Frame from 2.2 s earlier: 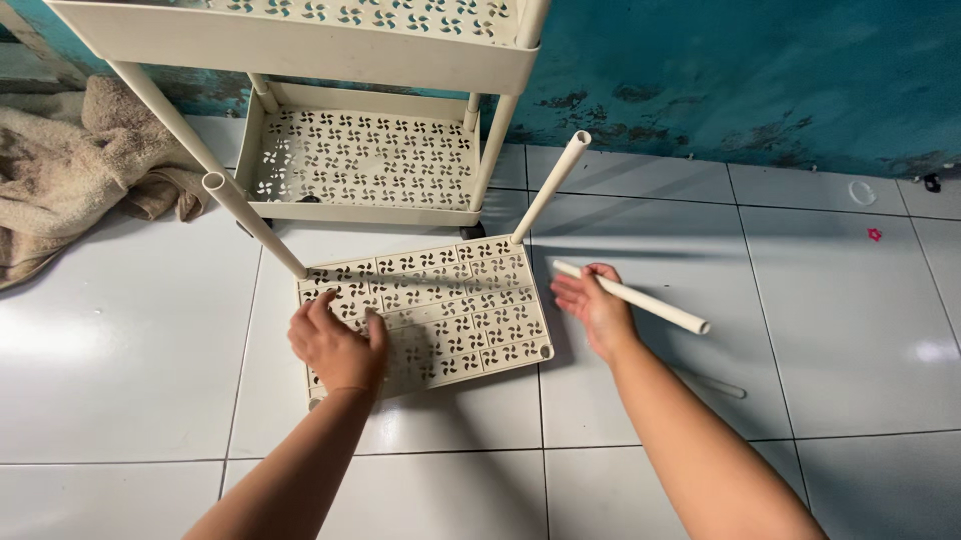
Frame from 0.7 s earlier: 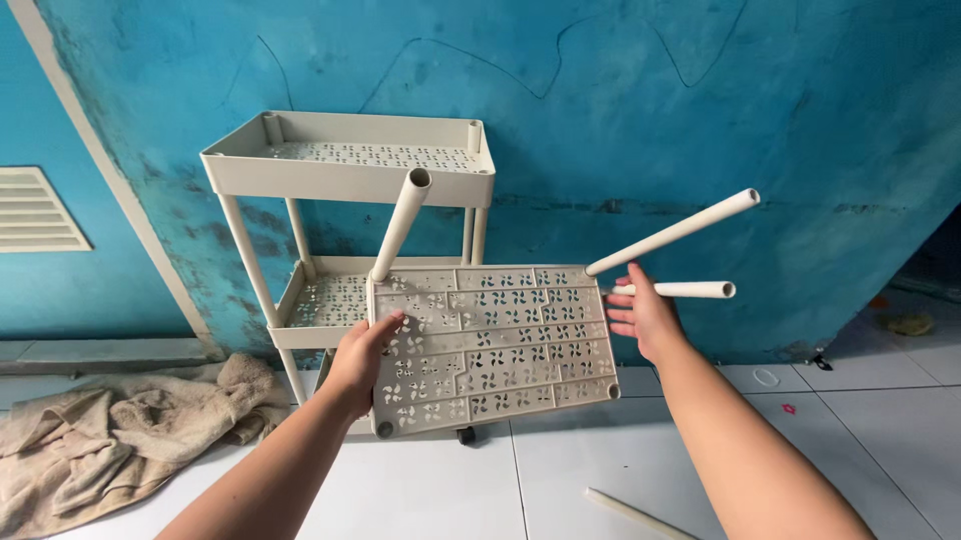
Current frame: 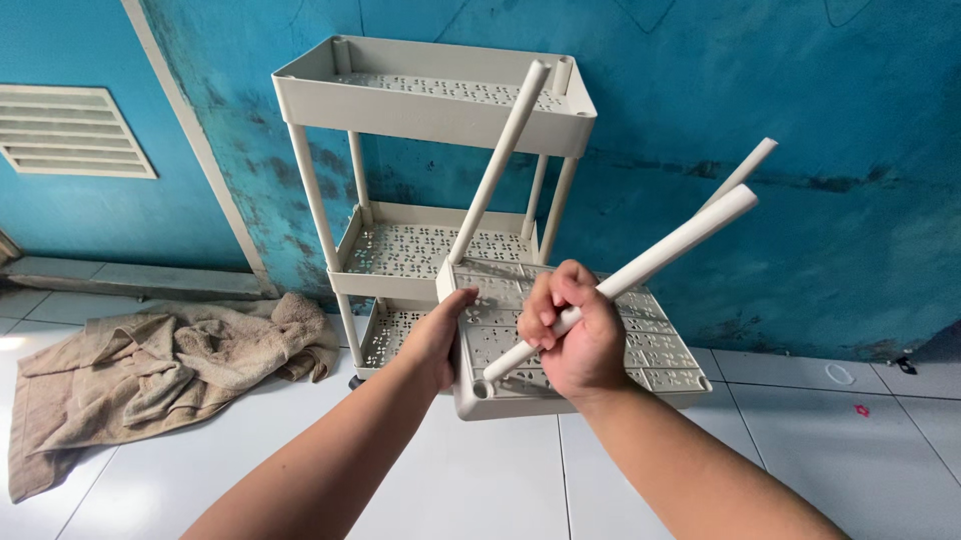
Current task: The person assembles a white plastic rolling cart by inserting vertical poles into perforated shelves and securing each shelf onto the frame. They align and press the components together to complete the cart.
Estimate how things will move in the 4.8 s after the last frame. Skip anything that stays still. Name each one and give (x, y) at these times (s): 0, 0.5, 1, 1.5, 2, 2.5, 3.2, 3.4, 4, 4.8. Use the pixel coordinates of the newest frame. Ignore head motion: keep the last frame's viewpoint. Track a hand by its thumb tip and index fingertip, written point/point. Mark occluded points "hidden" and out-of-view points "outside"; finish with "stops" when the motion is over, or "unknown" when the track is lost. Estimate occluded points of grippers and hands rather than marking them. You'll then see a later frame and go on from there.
white perforated shelf tray with two attached poles: (578, 339) (570, 341) (516, 311) (529, 309) (534, 333) (535, 328) (528, 368) (529, 353) (530, 350) (527, 311)
white plastic pole: (619, 282) (598, 304) (648, 269) (699, 262) (687, 256) (703, 264) (675, 227) (677, 235) (686, 231) (708, 232)
left hand: (475, 288)/(495, 303) (482, 290)/(486, 303) (504, 281)/(512, 269) (468, 261)/(486, 264) (472, 271)/(487, 271) (478, 257)/(495, 258) (465, 250)/(479, 259) (467, 247)/(483, 252) (471, 249)/(493, 253) (472, 237)/(479, 247)
right hand: (569, 275)/(570, 296) (536, 341)/(540, 356) (585, 291)/(588, 315) (654, 252)/(649, 284) (643, 241)/(646, 281) (642, 238)/(645, 274) (659, 191)/(643, 246) (654, 197)/(642, 248) (640, 207)/(614, 264) (640, 213)/(635, 268)

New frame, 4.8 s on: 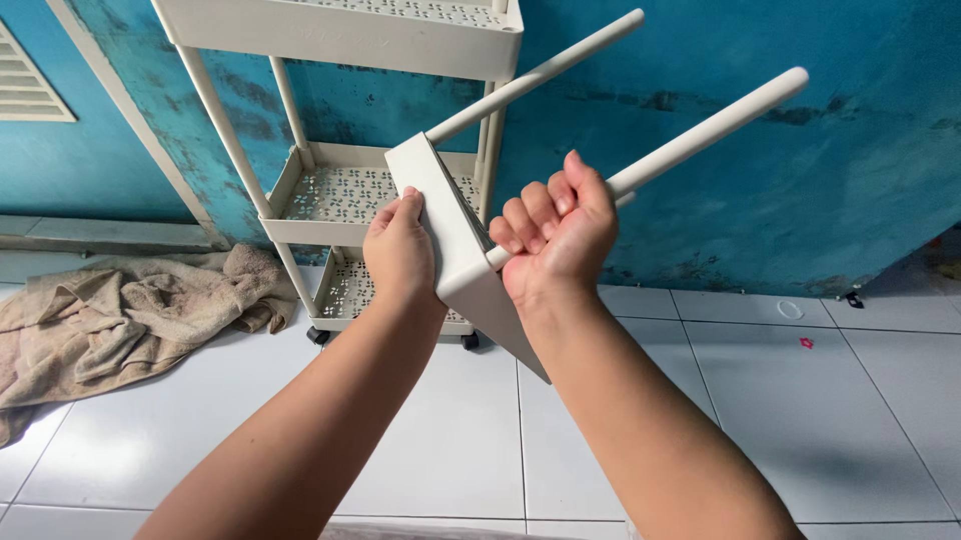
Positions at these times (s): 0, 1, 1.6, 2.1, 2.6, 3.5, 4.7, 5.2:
white perforated shelf tray with two attached poles: (473, 267) (466, 275) (609, 343) (569, 371) (534, 321) (534, 313) (580, 240) (646, 206)
white plastic pole: (646, 170) (644, 176) (740, 159) (581, 224) (593, 221) (595, 214) (625, 68) outside
white plastic pole: (607, 438) (607, 438) (607, 438) (607, 438) (607, 438) (700, 350) outside outside
left hand: (409, 189)/(419, 200) (402, 189)/(413, 195) (591, 307)/(582, 277) (542, 337)/(536, 319) (532, 322)/(522, 306) (535, 317)/(521, 302) (561, 244)/(547, 214) (512, 163)/(511, 143)
right hand: (576, 152)/(571, 212) (584, 147)/(569, 218) (679, 137)/(681, 191) (620, 232)/(612, 228) (683, 366)/(688, 374) (652, 399)/(659, 393) outside outside

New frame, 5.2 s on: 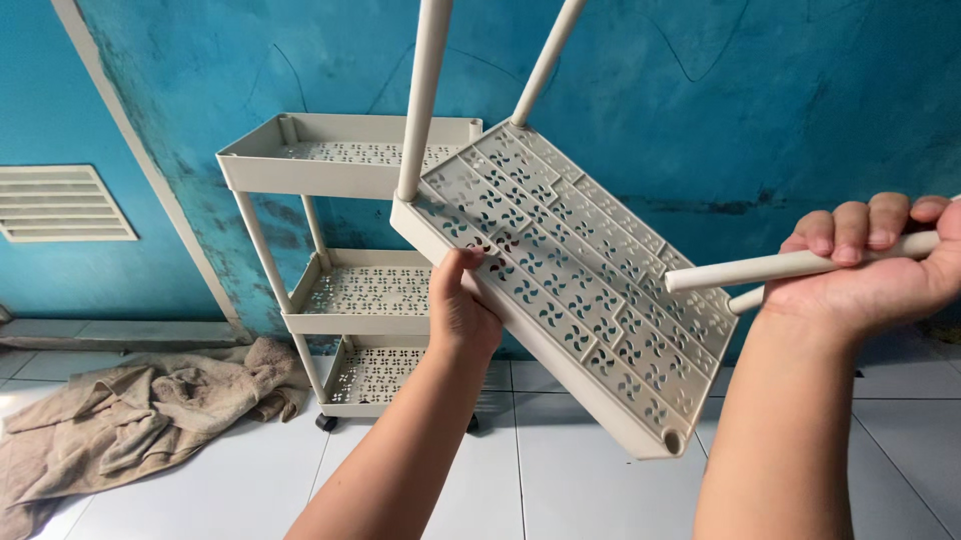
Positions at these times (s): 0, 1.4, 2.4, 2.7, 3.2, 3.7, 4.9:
white perforated shelf tray with two attached poles: (568, 282) (360, 191) (346, 166) (342, 167) (340, 167) (341, 168) (336, 161)
white plastic pole: (423, 90) (108, 130) (79, 53) (97, 59) (92, 54) (118, 79) (124, 90)
white plastic pole: (833, 258) (442, 128) (559, 130) (447, 62) (473, 82) (395, 132) (403, 136)
left hand: (473, 255)/(476, 241) (273, 229)/(280, 236) (393, 228)/(404, 226) (393, 221)/(399, 223) (394, 219)/(402, 224) (398, 220)/(407, 223) (364, 223)/(395, 226)
right hand: (960, 215)/(902, 236) (539, 214)/(538, 241) (462, 216)/(492, 215) (478, 171)/(490, 199) (494, 169)/(502, 163) (514, 189)/(514, 221) (459, 198)/(467, 236)

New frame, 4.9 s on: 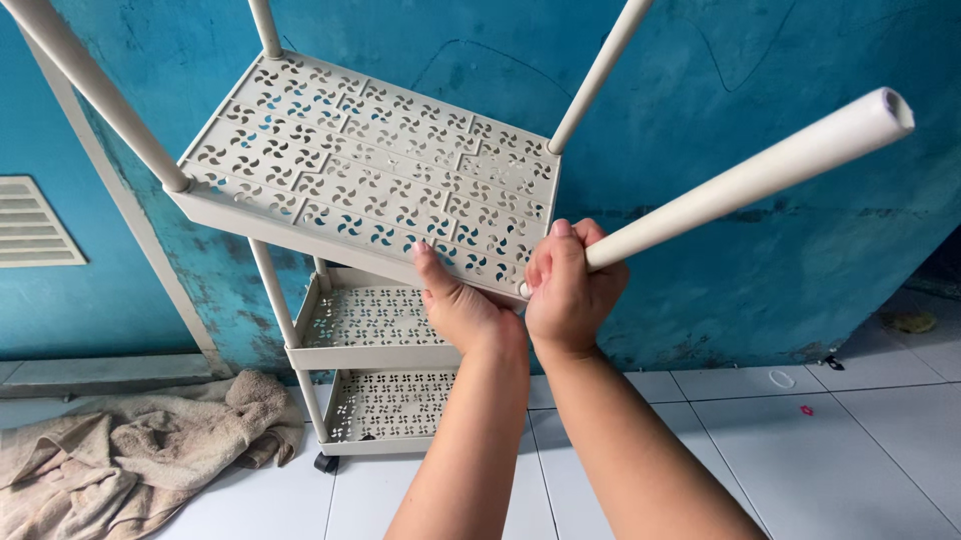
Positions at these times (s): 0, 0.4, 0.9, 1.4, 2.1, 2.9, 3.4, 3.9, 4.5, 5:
white perforated shelf tray with two attached poles: (375, 175) (372, 178) (391, 180) (374, 173) (376, 179) (358, 179) (363, 169) (356, 179) (412, 159) outside
white plastic pole: (93, 87) (73, 39) outside (67, 4) outside (89, 19) (93, 10) (83, 2) outside outside
white plastic pole: (718, 197) (707, 107) (649, 124) (638, 134) (575, 64) (576, 91) (562, 86) (585, 78) outside outside
left hand: (417, 252)/(441, 250) (413, 257)/(439, 221) (392, 260)/(428, 218) (397, 263)/(427, 223) (376, 257)/(420, 207) (378, 246)/(426, 206) (372, 244)/(426, 202) (381, 232)/(441, 188) (409, 200)/(508, 248) (274, 220)/(245, 210)
right hand: (558, 227)/(567, 271) (596, 190)/(587, 218) (544, 175)/(564, 241) (535, 181)/(526, 232) (484, 171)/(535, 220) (488, 173)/(519, 213) (475, 164)/(518, 224) (545, 179)/(537, 163) (572, 135)/(606, 133) (703, 13)/outside

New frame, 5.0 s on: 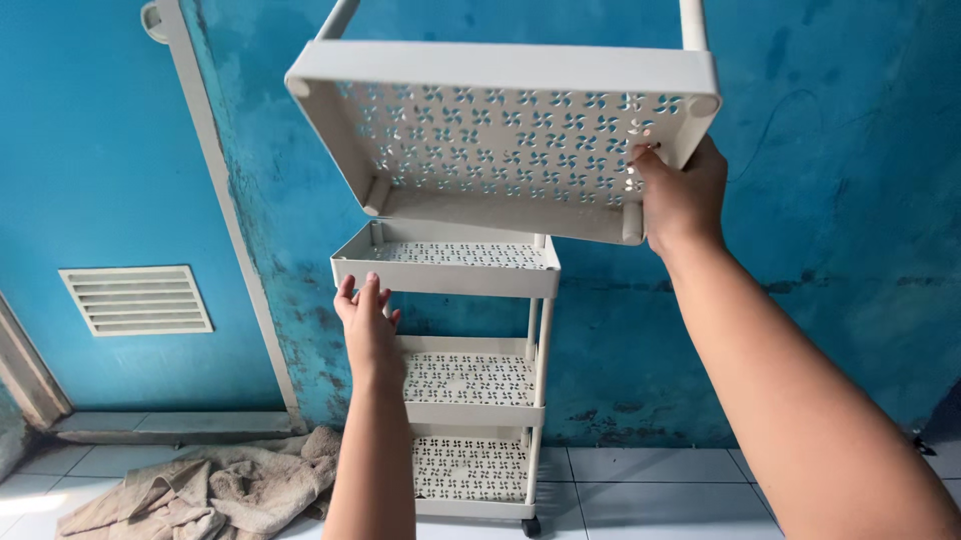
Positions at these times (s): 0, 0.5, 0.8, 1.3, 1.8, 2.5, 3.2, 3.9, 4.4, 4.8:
white perforated shelf tray with two attached poles: (503, 143) (513, 126) (526, 96) (461, 79) (435, 46) (428, 38) (425, 42) (428, 49) stops
white plastic pole: (339, 18) (341, 76) (342, 107) (344, 155) (337, 135) (341, 129) (343, 136) (352, 143) (355, 141) (367, 140)
white plastic pole: (692, 24) (631, 92) (598, 129) (547, 185) (545, 159) (543, 143) (540, 147) (546, 150) (548, 149) (555, 145)
left hand: (374, 278)/(354, 273) (391, 224)/(388, 202) (365, 207)/(356, 184) (297, 125)/(285, 126) (279, 94)/(256, 76) (278, 175)/(312, 211) (291, 174)/(319, 214) (294, 179)/(320, 216) stops
right hand: (637, 146)/(646, 123) (674, 120)/(660, 108) (727, 70)/(697, 83) (682, 59)/(630, 80) (579, 97)/(577, 94) (554, 78)/(573, 48) (600, 58)/(566, 70) (555, 123)/(549, 130) (545, 155)/(550, 198) (539, 170)/(554, 203)

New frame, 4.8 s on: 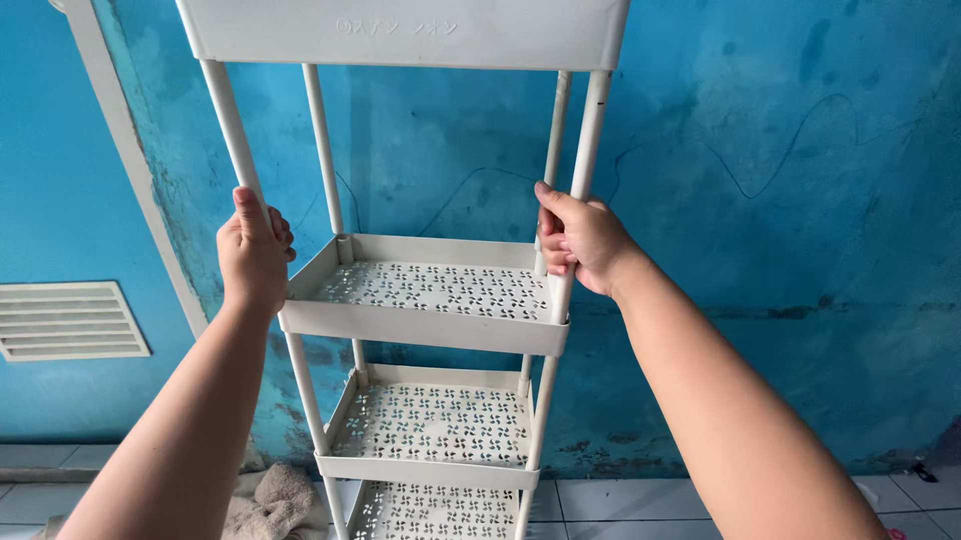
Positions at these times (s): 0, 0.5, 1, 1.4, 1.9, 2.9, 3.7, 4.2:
white perforated shelf tray with two attached poles: (405, 30) (417, 54) (541, 69) (458, 50) (464, 44) (541, 33) stops
white plastic pole: (323, 147) (328, 141) (331, 146) (331, 141) (334, 149) (333, 160) (347, 168) (342, 168)
white three-tier rolling cart: (431, 417) (431, 417) (431, 417) (431, 417) (443, 410) (466, 459) (456, 439) (446, 434)
left hand: (236, 193)/(273, 236) (234, 194)/(271, 236) (253, 186)/(289, 236) (254, 189)/(287, 235) (259, 189)/(291, 241) (297, 279)/(290, 272) (385, 304)/(344, 279) (384, 304)/(350, 277)
right hand: (538, 188)/(556, 229) (544, 205)/(562, 232) (552, 218)/(567, 242) (548, 219)/(563, 243) (557, 214)/(572, 232) (434, 283)/(445, 281) (312, 152)/(342, 177) (315, 165)/(347, 183)

